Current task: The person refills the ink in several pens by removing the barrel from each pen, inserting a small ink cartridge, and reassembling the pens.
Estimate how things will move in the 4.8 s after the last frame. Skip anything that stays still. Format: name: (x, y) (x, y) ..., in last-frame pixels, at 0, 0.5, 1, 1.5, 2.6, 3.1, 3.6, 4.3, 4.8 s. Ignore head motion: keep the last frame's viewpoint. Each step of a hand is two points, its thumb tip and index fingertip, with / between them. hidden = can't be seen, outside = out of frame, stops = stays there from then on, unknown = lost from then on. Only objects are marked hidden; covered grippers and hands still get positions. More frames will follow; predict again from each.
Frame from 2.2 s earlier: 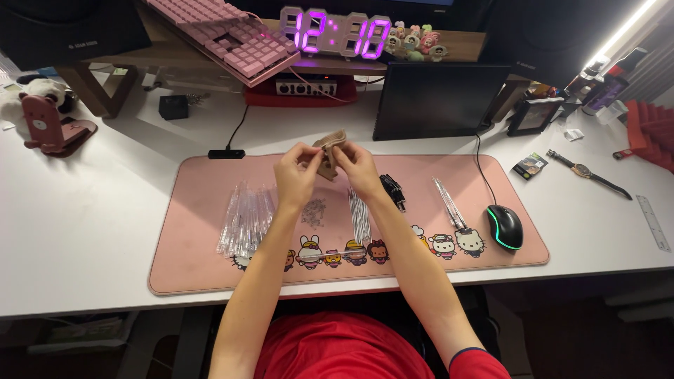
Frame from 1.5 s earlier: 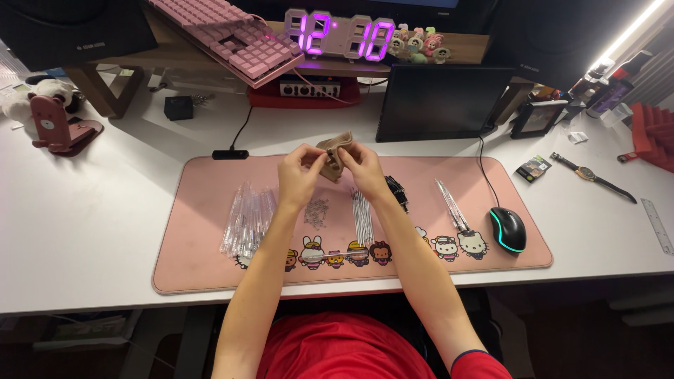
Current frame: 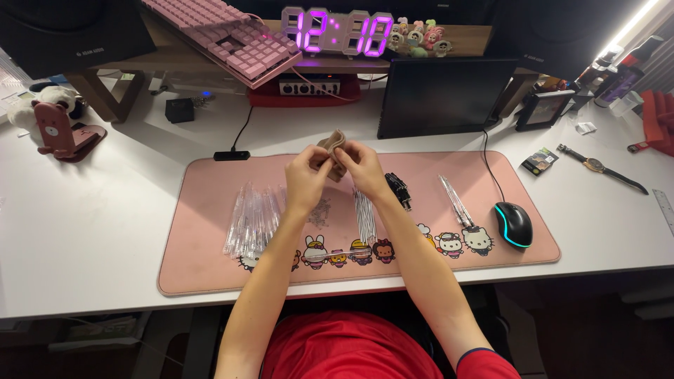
black pen nib section: hidden hidden hidden hidden (311, 138) (329, 143) (361, 153) (371, 137) (370, 139)
clear pen barrel with refill: (338, 253) (338, 253) (338, 253) (338, 253) (338, 253) (338, 253) (338, 253) (348, 247) (356, 242)
left hand: (337, 161)/(334, 157) (332, 158)/(328, 162) (333, 155)/(329, 158) (323, 147)/(331, 163) (301, 142)/(310, 151) (321, 144)/(323, 152) (355, 174)/(353, 170) (355, 246)/(352, 241) (357, 250)/(353, 245)
right hand: (331, 150)/(331, 151) (343, 142)/(341, 149) (344, 141)/(343, 146) (340, 144)/(339, 143) (337, 129)/(341, 131) (341, 148)/(339, 143) (371, 143)/(366, 139) (381, 140)/(381, 135) (383, 139)/(381, 134)

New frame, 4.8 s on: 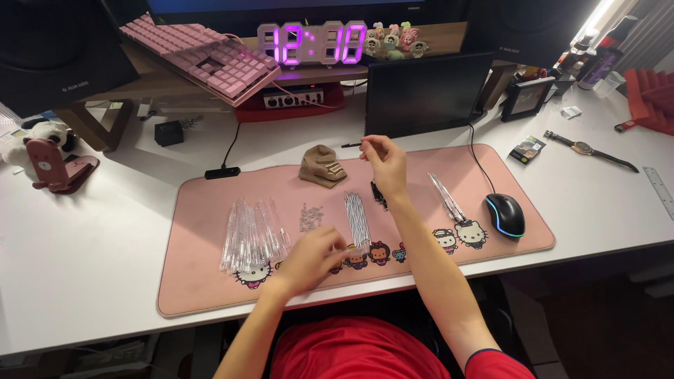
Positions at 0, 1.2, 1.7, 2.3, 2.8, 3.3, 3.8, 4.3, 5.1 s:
black pen nib section: (352, 145) (351, 157) (352, 158) (352, 159) (343, 165) hidden hidden hidden hidden
clear pen barrel with refill: (345, 248) (327, 191) (326, 191) (326, 191) (326, 190) (325, 192) (329, 191) (327, 186) (328, 184)
left hand: (347, 257)/(343, 252) (330, 189)/(330, 186) (328, 188)/(329, 186) (330, 190)/(330, 188) (328, 187)/(330, 185) (328, 185)/(329, 183) (334, 187)/(339, 188) stops
right hand: (364, 144)/(362, 139) (361, 147)/(358, 141) (361, 146)/(357, 141) (359, 147)/(356, 142) (347, 156)/(344, 150) (339, 160)/(334, 155) (341, 159)/(336, 148) (328, 174)/(331, 147) (329, 172)/(330, 144)

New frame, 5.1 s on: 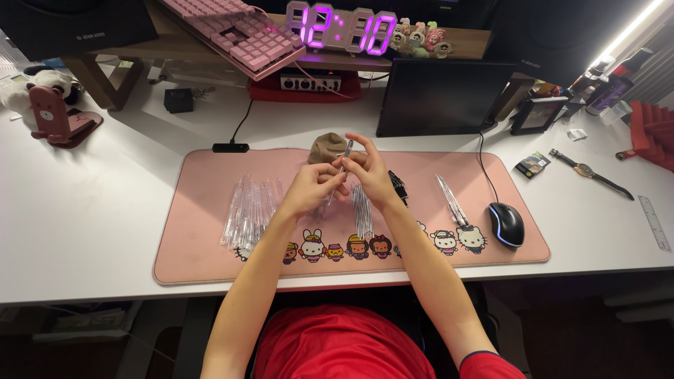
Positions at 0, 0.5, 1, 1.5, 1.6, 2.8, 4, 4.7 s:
clear pen barrel with refill: (339, 173) (342, 159) (319, 156) (321, 160) (320, 159) (329, 165) (317, 152) (336, 156)
left hand: (346, 175)/(346, 178) (334, 167)/(335, 161) (301, 143)/(311, 145) (307, 146)/(318, 149) (306, 146)/(317, 149) (328, 158)/(339, 167) (315, 147)/(321, 144) (312, 148)/(330, 153)
right hand: (344, 160)/(347, 132) (357, 147)/(357, 139) (338, 171)/(332, 154) (340, 184)/(326, 163) (337, 183)/(326, 161) (352, 152)/(339, 143) (349, 154)/(336, 159) (365, 144)/(359, 145)

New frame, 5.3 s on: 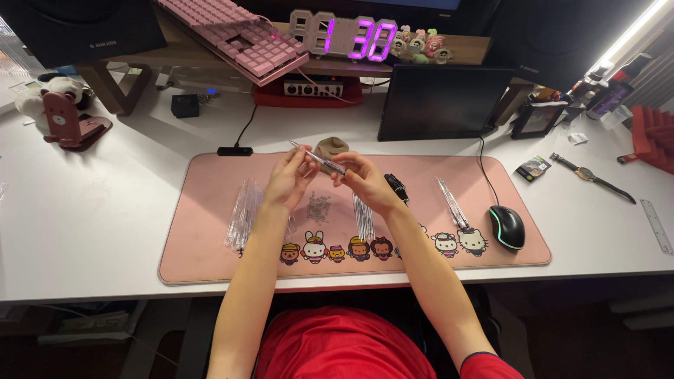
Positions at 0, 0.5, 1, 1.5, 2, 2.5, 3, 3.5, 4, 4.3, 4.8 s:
clear pen barrel with refill: (319, 159) (322, 159) (324, 161) (327, 162) (324, 173) (335, 167) (348, 148) (320, 162) (338, 164) (342, 147) (316, 148)
left hand: (302, 147)/(310, 148) (309, 149)/(319, 150) (311, 151)/(321, 152) (316, 153)/(324, 152) (324, 159)/(331, 167) (325, 157)/(337, 163) (300, 143)/(321, 146) (322, 151)/(328, 152) (324, 158)/(334, 166) (295, 141)/(323, 146) (322, 153)/(325, 149)
right hand: (344, 171)/(334, 154) (352, 165)/(331, 155) (358, 158)/(333, 161) (355, 159)/(332, 162) (351, 158)/(337, 148) (356, 151)/(350, 150) (376, 142)/(370, 140) (345, 161)/(338, 159) (357, 152)/(351, 148) (370, 145)/(366, 142) (332, 173)/(334, 161)

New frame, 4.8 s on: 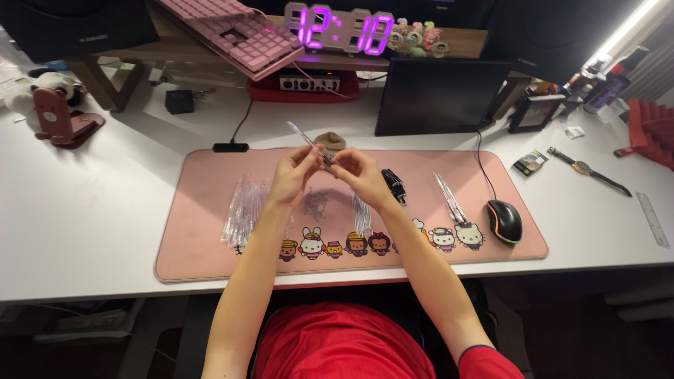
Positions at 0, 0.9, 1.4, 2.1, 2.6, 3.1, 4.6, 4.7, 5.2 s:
clear pen barrel with refill: (312, 144) (448, 197) (445, 197) (437, 194) (433, 200) stops
empty clear pen barrel: hidden hidden hidden hidden hidden (227, 205) (353, 129) stops
left hand: (318, 149)/(321, 145) (295, 160)/(303, 163) (227, 200)/(224, 199) (228, 217)/(219, 221) (228, 221)/(219, 222) (221, 217)/(217, 214) (334, 157)/(328, 151) (337, 161)/(328, 152) (335, 160)/(329, 158)
right hand: (329, 169)/(331, 157) (453, 215)/(460, 216) (449, 213)/(458, 211) (441, 209)/(452, 195) (381, 178)/(394, 167) (369, 179)/(377, 168) (339, 141)/(335, 144) stops

